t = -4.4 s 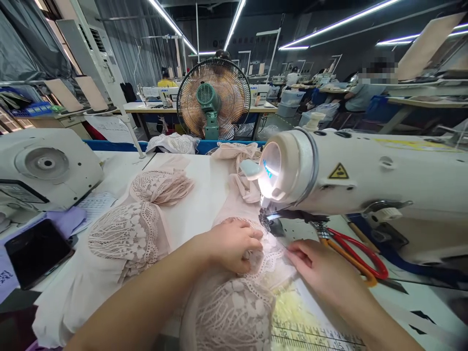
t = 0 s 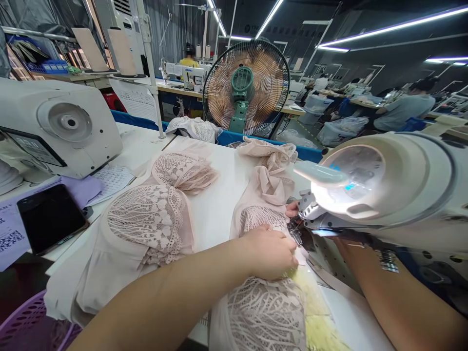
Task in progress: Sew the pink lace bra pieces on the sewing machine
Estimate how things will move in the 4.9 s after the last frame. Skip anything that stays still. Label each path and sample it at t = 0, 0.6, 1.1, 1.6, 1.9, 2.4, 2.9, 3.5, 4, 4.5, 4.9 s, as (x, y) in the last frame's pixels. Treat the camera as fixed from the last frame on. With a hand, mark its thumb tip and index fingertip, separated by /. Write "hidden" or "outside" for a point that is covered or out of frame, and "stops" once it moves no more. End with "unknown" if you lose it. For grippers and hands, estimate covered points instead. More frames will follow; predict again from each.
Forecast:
pink lace bra piece: (260, 268) (260, 269) (256, 269) (257, 266) (255, 262) (253, 259) (255, 251) (281, 266) (276, 254) (274, 261) (277, 263)
left hand: (282, 270)/(288, 269) (280, 269)/(288, 268) (281, 268)/(291, 267) (276, 261)/(292, 259) (274, 252)/(286, 254) (280, 241)/(283, 244) (263, 225)/(272, 220) (291, 265)/(289, 261) (305, 234)/(289, 229) (301, 248)/(281, 237) (290, 251)/(302, 234)

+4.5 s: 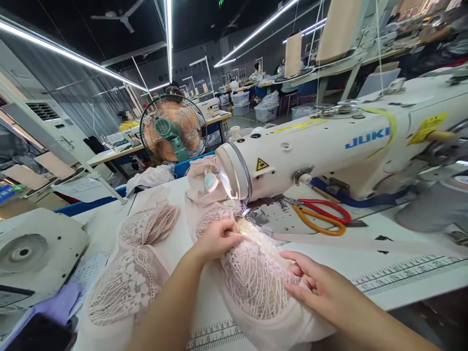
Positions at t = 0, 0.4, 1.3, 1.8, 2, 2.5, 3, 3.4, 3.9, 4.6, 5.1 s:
pink lace bra piece: (238, 258) (241, 258) (236, 257) (238, 256) (236, 256) (239, 256) (239, 253) (236, 251) (235, 247) (237, 239) (232, 230)
left hand: (245, 236)/(232, 236) (242, 243)/(245, 224) (246, 245)/(244, 249) (264, 264)/(248, 257) (267, 263)/(251, 260) (269, 263)/(255, 245) (268, 256)/(253, 233) (267, 251)/(253, 229) (259, 243)/(250, 225) (263, 279)/(246, 234) (246, 258)/(234, 222)
right hand: (287, 282)/(275, 257) (291, 279)/(269, 268) (281, 267)/(260, 248) (281, 267)/(258, 244) (283, 267)/(262, 248) (284, 265)/(266, 252) (280, 256)/(263, 246) (277, 253)/(262, 245) (272, 247)/(257, 236) (281, 254)/(267, 251) (279, 252)/(257, 231)

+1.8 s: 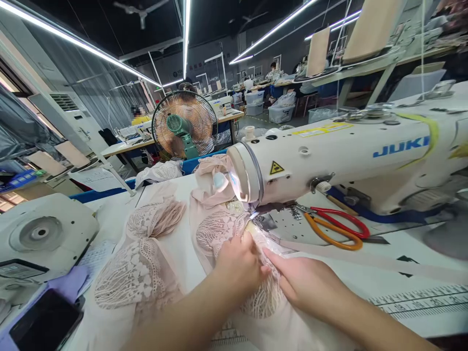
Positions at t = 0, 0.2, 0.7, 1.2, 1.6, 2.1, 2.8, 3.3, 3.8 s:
pink lace bra piece: (241, 258) (239, 258) (242, 259) (242, 255) (239, 253) (238, 249) (241, 241) (236, 231) (237, 225)
left hand: (268, 269)/(251, 260) (271, 269)/(254, 264) (273, 269)/(259, 249) (273, 262)/(259, 237) (272, 257)/(258, 233) (264, 248)/(256, 229) (266, 285)/(251, 237) (249, 261)/(239, 224) (240, 250)/(236, 216)
right hand: (286, 275)/(262, 248) (288, 275)/(266, 253) (288, 273)/(270, 258) (285, 264)/(267, 251) (282, 260)/(266, 250) (277, 253)/(262, 240) (287, 262)/(272, 257) (285, 259)/(263, 235) (285, 255)/(261, 231)

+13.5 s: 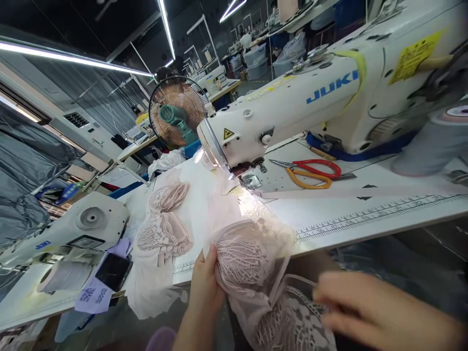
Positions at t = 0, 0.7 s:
pink lace bra piece: (252, 268) (272, 269)
left hand: (215, 242)/(218, 234) (253, 247)/(260, 247)

